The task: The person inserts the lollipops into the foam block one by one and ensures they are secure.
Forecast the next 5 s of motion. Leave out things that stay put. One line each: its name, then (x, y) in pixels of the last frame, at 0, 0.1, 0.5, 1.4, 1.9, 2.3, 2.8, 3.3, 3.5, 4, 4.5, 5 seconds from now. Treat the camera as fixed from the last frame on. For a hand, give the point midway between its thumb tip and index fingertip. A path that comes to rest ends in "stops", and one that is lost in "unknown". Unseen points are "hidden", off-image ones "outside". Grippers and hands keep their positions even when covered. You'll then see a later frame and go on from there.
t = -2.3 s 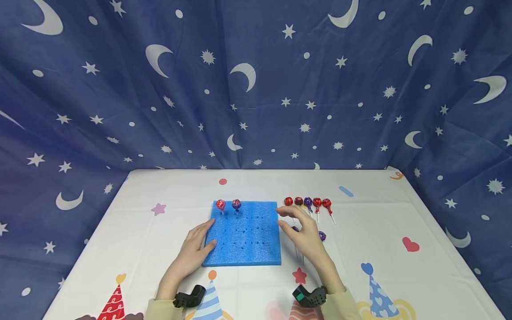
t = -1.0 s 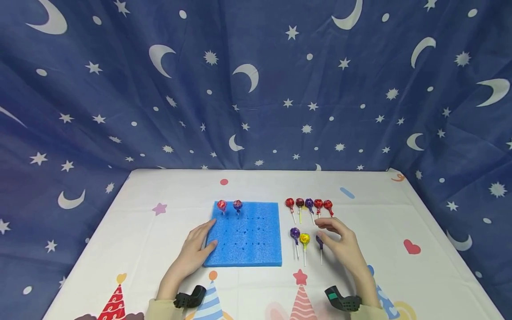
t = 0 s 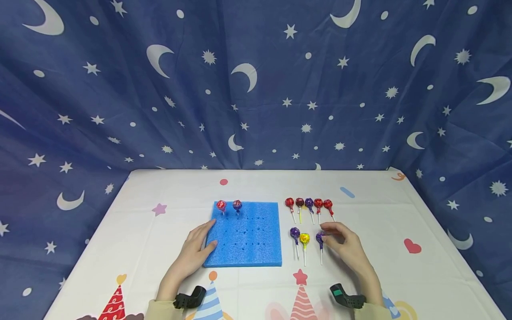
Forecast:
purple lollipop: (320, 239) (320, 239) (320, 239) (320, 239) (322, 236) (323, 235) (323, 234) (322, 232) (320, 232) (316, 231) (309, 229) (294, 222)
right hand: (321, 232) (320, 233) (319, 234) (318, 235) (320, 232) (320, 231) (320, 230) (319, 228) (317, 228) (314, 227) (306, 226) (291, 220)

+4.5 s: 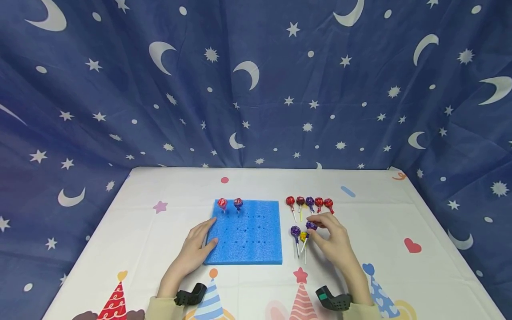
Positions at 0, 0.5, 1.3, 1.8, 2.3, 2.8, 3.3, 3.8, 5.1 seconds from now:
purple lollipop: (310, 228) (295, 220) (282, 211) (270, 208) (263, 205) (255, 202) (255, 202) (255, 204) (253, 208)
right hand: (307, 225) (292, 219) (278, 210) (267, 207) (259, 204) (252, 202) (251, 202) (250, 204) (249, 208)

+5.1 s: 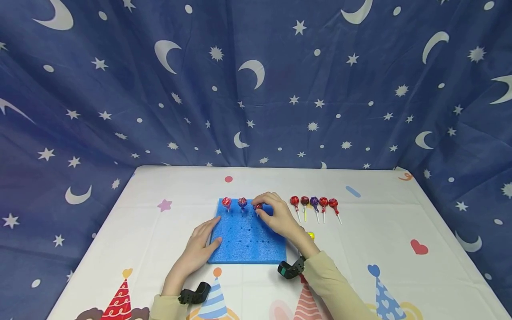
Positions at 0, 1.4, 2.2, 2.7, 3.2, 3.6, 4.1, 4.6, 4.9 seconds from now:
right hand: (253, 207) (263, 199) (278, 204) (293, 212) (302, 217) (309, 222) (312, 229) (309, 234) (307, 236)

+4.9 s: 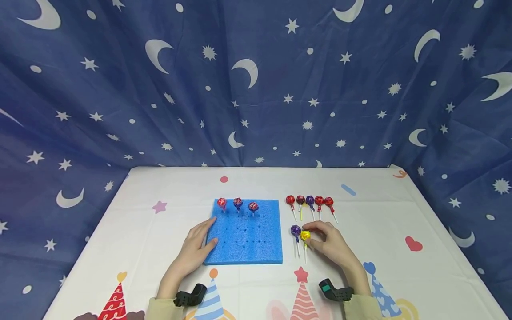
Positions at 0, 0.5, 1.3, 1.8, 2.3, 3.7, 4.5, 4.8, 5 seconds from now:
yellow lollipop: (305, 237) (304, 237) (307, 233) (310, 229) (312, 224) (284, 210) (271, 205) stops
right hand: (303, 235) (302, 235) (306, 232) (308, 225) (309, 222) (281, 207) (269, 202) stops

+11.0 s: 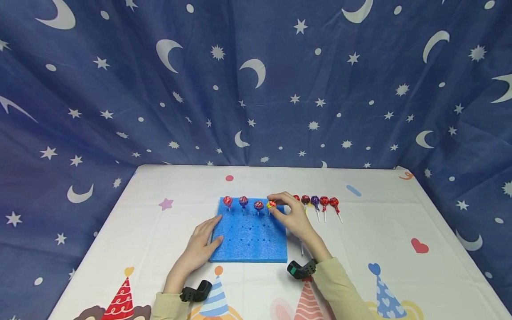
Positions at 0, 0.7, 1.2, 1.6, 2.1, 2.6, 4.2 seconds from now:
right hand: (268, 204) (267, 203) (263, 204) (265, 206) (266, 204) (267, 204) (282, 202)

